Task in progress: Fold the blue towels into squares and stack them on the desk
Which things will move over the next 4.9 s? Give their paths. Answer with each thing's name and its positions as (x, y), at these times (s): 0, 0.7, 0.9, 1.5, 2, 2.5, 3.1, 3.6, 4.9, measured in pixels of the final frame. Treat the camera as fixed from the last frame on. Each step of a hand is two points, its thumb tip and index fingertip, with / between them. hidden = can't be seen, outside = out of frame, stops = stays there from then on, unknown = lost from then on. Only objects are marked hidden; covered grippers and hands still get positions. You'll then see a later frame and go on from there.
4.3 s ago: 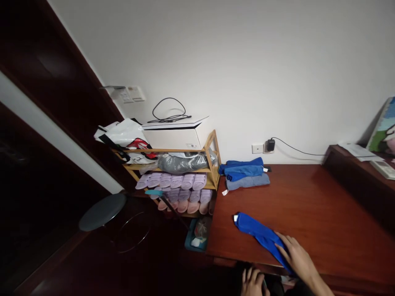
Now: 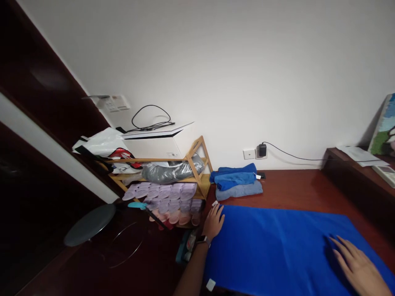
bright blue towel: (287, 248) (282, 247) (279, 246) (283, 246) (287, 247) (284, 248) (284, 249) (282, 248) (285, 247)
left hand: (223, 215)/(224, 206) (221, 213)/(221, 203) (221, 213)/(221, 203) (221, 213)/(221, 204) (221, 212)/(220, 202) (221, 212)/(221, 202) (221, 212)/(220, 202) (221, 211)/(220, 201) (223, 240)/(225, 227)

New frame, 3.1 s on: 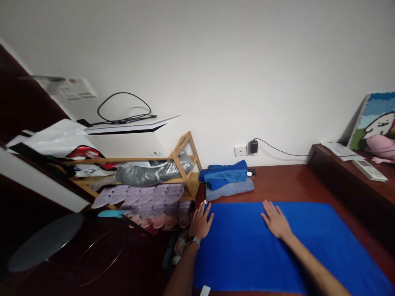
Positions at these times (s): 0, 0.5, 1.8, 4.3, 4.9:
bright blue towel: (276, 245) (274, 244) (278, 243) (278, 238) (230, 252)
left hand: (211, 213)/(211, 202) (212, 212)/(211, 202) (215, 243)/(216, 229) unknown
right hand: (263, 213)/(264, 202) (316, 209)/(321, 202) (352, 251)/(345, 231) (333, 197)/(328, 198) (209, 201)/(207, 202)

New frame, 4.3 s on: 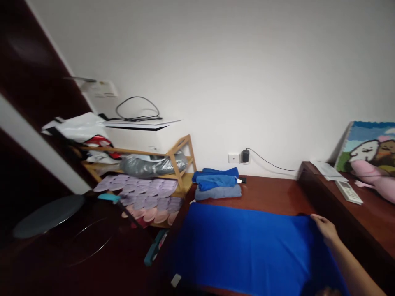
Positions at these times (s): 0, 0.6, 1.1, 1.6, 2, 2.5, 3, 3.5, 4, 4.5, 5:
bright blue towel: (256, 248) (205, 251) (205, 248) (200, 257) (198, 272) outside outside (247, 271) (238, 250) (244, 253) (241, 254)
right hand: (312, 214)/(310, 215) (196, 201)/(194, 202) (190, 209)/(189, 212) (189, 209)/(190, 210) (227, 209)/(229, 205) (322, 244)/(304, 223) outside/(369, 294) (297, 224)/(295, 219) (250, 214)/(251, 207) (236, 217)/(233, 205) (261, 237)/(267, 225)

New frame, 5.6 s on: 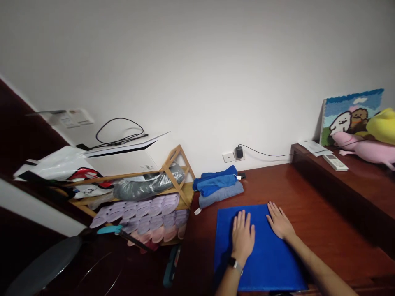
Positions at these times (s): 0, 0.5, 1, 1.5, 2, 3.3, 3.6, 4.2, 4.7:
bright blue towel: (260, 247) (257, 247) (251, 244) (260, 245) (251, 241) (251, 241) (251, 240) (255, 238) (250, 238)
left hand: (251, 226)/(250, 213) (234, 217)/(231, 207) (223, 216)/(221, 206) (262, 215)/(260, 205) (225, 218)/(222, 208) (224, 233)/(220, 219) (224, 232)/(220, 220) (254, 243)/(248, 228) (224, 244)/(220, 229)
right hand: (267, 216)/(268, 204) (268, 216)/(269, 204) (266, 211)/(267, 201) (266, 210)/(266, 200) (266, 211)/(266, 201) (270, 221)/(270, 209) (277, 235)/(277, 221) (276, 236)/(275, 222) (279, 241)/(278, 226)

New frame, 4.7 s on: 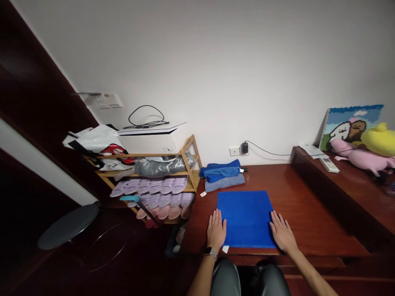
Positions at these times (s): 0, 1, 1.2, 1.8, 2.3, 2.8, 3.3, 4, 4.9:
left hand: (224, 220)/(221, 208) (225, 233)/(221, 219) (225, 233)/(221, 219) (268, 223)/(266, 211) (222, 219)/(220, 208) (230, 215)/(228, 204) (236, 208)/(234, 200) (223, 207)/(222, 198) (219, 197)/(218, 190)
right hand: (270, 222)/(271, 212) (270, 227)/(270, 216) (268, 226)/(269, 215) (269, 227)/(268, 216) (268, 223)/(269, 212) (265, 212)/(266, 203) (265, 212)/(266, 203) (260, 202)/(262, 195) (260, 201)/(261, 194)

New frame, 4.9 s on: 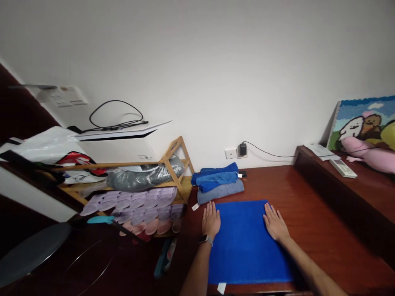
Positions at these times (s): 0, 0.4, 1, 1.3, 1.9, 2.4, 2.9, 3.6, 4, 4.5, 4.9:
bright blue towel: (244, 240) (242, 240) (249, 240) (243, 240) (248, 254) (251, 267) (255, 270) (278, 247) (278, 251) (289, 199) (285, 185)
left hand: (216, 212)/(213, 201) (216, 211)/(215, 202) (240, 213)/(237, 203) (218, 216)/(216, 206) outside/(221, 277) outside/(220, 281) outside/(220, 288) (255, 288)/(263, 286) (216, 274)/(221, 267) (195, 247)/(196, 239) unknown
right hand: (264, 215)/(265, 205) (261, 209)/(262, 199) (262, 210)/(263, 200) (263, 209)/(263, 199) (285, 291)/(280, 263) outside/(284, 276) outside/(290, 278) (334, 275)/(321, 260) (263, 237)/(263, 220) (278, 194)/(282, 186) (278, 181)/(283, 176)

